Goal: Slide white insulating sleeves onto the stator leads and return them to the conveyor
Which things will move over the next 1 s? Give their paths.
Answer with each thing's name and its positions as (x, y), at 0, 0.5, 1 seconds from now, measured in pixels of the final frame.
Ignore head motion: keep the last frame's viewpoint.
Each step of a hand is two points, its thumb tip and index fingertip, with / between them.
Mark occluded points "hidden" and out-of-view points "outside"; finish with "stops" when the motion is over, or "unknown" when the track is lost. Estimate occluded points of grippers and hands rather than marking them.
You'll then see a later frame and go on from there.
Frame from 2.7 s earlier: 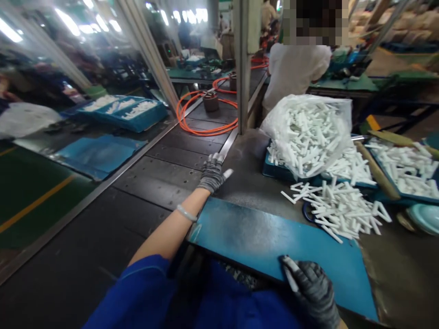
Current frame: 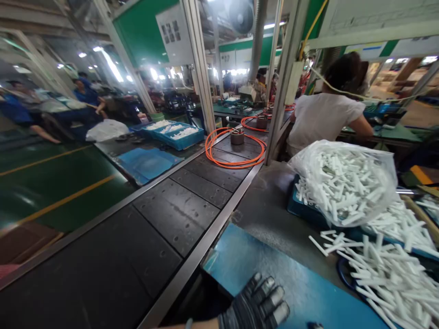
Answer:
left hand: (277, 317)/(287, 307) outside/(287, 308) outside/(288, 307)

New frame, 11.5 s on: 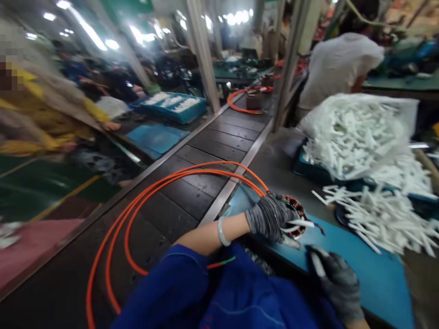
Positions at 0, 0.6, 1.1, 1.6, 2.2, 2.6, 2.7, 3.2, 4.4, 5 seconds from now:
copper-wound stator with orange cable: (289, 218) (295, 217) (296, 217) (293, 215) (289, 216) (290, 216) (291, 217) (285, 216) (288, 216) (290, 204)
left hand: (298, 247)/(301, 223) (290, 217)/(295, 201) (303, 213)/(298, 204) (297, 216)/(286, 217) (294, 216)/(288, 219) (298, 222)/(290, 216) (304, 225)/(294, 219) (278, 210)/(272, 206) (272, 207)/(273, 195) (272, 217)/(267, 204)
right hand: (315, 256)/(308, 243) (328, 235)/(325, 219) (324, 218)/(313, 207) (313, 224)/(297, 217) (298, 216)/(296, 220) (307, 221)/(306, 219) (311, 222)/(306, 222) (293, 216)/(286, 206) (314, 226)/(309, 209) (312, 217)/(312, 206)

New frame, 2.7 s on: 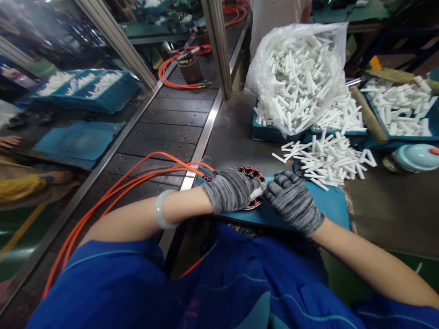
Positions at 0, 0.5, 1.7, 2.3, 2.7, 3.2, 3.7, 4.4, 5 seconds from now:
copper-wound stator with orange cable: (249, 188) (243, 189) (243, 190) (246, 176) (246, 174) (244, 169) (247, 172) stops
white insulating sleeve: hidden hidden hidden hidden hidden hidden hidden (284, 188) (268, 189)
left hand: (261, 192)/(254, 188) (235, 187)/(232, 183) (225, 187)/(227, 172) (229, 196)/(224, 183) (230, 190)/(231, 183) (227, 178)/(237, 171) (244, 180)/(245, 171) (238, 187)/(247, 183) (237, 191)/(249, 187)
right hand: (265, 188)/(263, 189) (248, 188)/(242, 180) (269, 191)/(263, 176) (269, 181)/(268, 171) (269, 182)/(268, 170) (257, 175)/(251, 171) unknown

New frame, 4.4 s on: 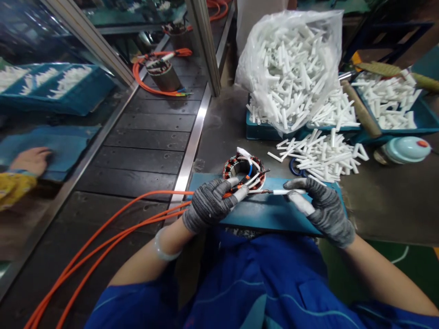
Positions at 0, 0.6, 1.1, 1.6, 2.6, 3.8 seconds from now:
white insulating sleeve: (287, 192) (269, 193) (275, 198) (262, 196) stops
left hand: (236, 193)/(245, 188) (236, 197)/(248, 191) (236, 196)/(248, 191) (236, 196)/(246, 191) (235, 195)/(241, 184) (239, 188)/(242, 177)
right hand: (289, 194)/(286, 189) (264, 195)/(264, 195) (267, 199)/(265, 199) (261, 195)/(260, 209) unknown

